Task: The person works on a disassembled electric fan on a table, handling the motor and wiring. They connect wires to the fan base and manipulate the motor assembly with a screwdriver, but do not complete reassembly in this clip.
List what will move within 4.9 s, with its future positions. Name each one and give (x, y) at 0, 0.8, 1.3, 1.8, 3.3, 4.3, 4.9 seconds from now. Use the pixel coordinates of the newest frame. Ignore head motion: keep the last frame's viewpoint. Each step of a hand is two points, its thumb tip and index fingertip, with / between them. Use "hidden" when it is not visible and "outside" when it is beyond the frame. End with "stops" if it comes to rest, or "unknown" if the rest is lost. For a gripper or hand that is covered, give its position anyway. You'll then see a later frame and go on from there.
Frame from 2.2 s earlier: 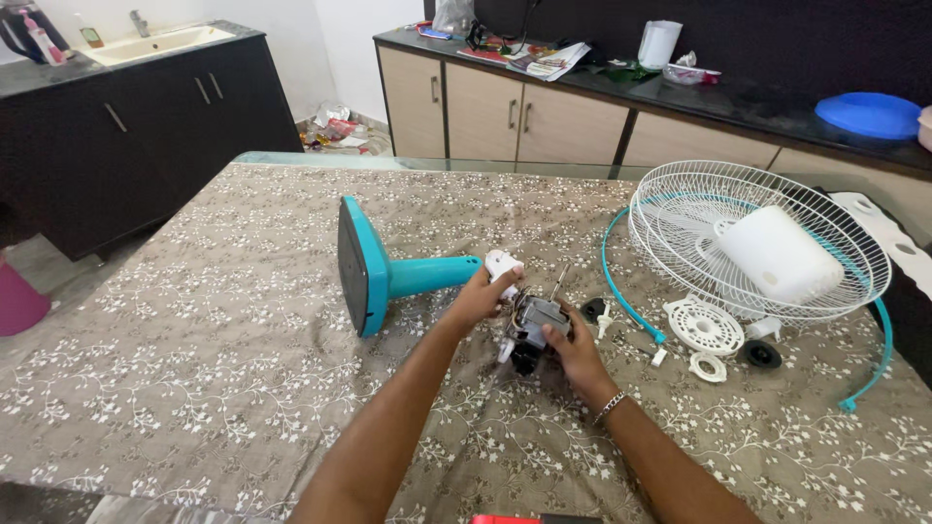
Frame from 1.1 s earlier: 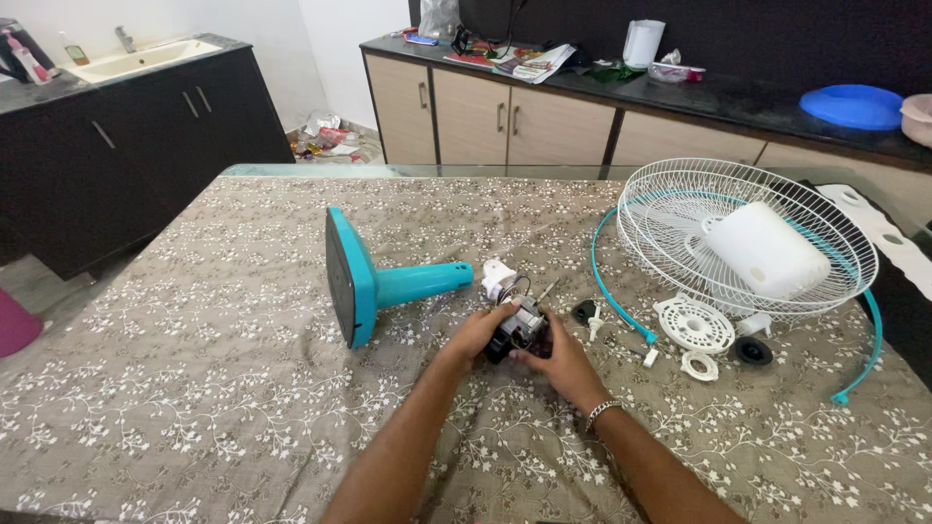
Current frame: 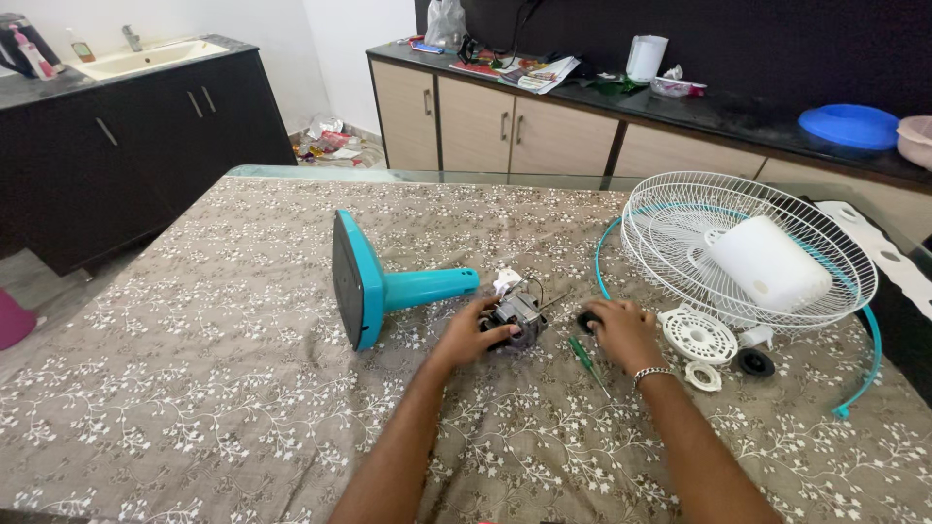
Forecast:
black plastic gearbox cover: (588, 320) (532, 319) (491, 319) (483, 328) (484, 327) (492, 337) (599, 299)
left hand: (514, 331)/(494, 300) (512, 341)/(497, 318) (493, 335)/(489, 304) (479, 339)/(479, 313) (486, 338)/(484, 315) (488, 359)/(493, 320) (494, 342)/(482, 311)
right hand: (592, 328)/(584, 310) (537, 314)/(548, 314) (496, 333)/(506, 324) (507, 340)/(517, 333) (536, 322)/(545, 327) (491, 359)/(508, 332) (596, 302)/(602, 305)

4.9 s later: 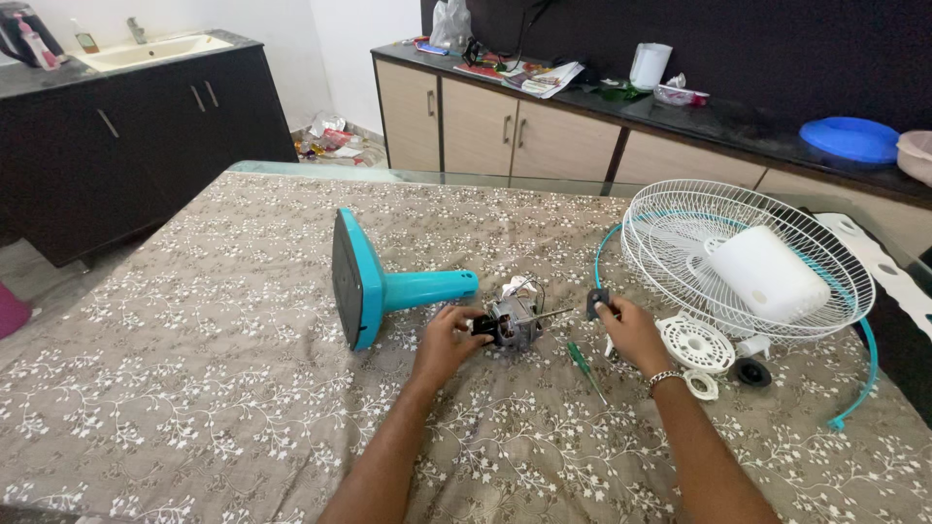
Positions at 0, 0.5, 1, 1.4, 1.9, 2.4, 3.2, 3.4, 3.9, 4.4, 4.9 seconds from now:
black plastic gearbox cover: (597, 303) (559, 304) stops
small white gear shaft: (615, 334) (619, 332) (573, 319) (543, 335) (538, 338) (537, 336) (519, 341) (508, 337) (490, 339) stops
left hand: (492, 343)/(480, 311) (488, 310)/(488, 317) (544, 349)/(541, 323) (527, 345)/(528, 334) (522, 347)/(526, 335) (532, 353)/(524, 338) (484, 339)/(480, 311) (488, 349)/(482, 318) (479, 347)/(479, 316) stops
right hand: (594, 305)/(600, 309) (601, 337)/(623, 333) (588, 310)/(581, 312) (554, 333)/(544, 335) (550, 338)/(539, 335) (538, 341)/(538, 317) (524, 358)/(521, 334) (516, 351)/(508, 327) (505, 356)/(505, 346) (505, 357)/(508, 349) (496, 351)/(503, 344)

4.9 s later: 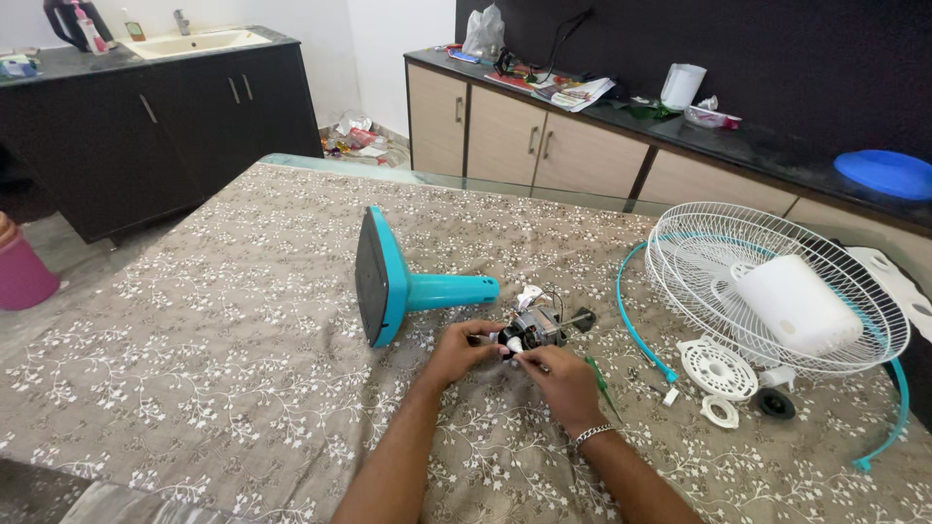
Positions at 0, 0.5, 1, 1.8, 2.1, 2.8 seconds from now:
black plastic gearbox cover: (582, 319) (582, 319) (582, 319) (582, 319) (588, 322) (561, 313)
left hand: (505, 352)/(504, 327) (503, 352)/(505, 327) (507, 353)/(502, 322) (514, 343)/(508, 317) (516, 346)/(508, 319) (496, 335)/(489, 309)
right hand: (520, 361)/(527, 355) (526, 356)/(519, 348) (516, 346)/(530, 345) (608, 338)/(608, 320) (578, 333)/(586, 307) (574, 305)/(558, 311)

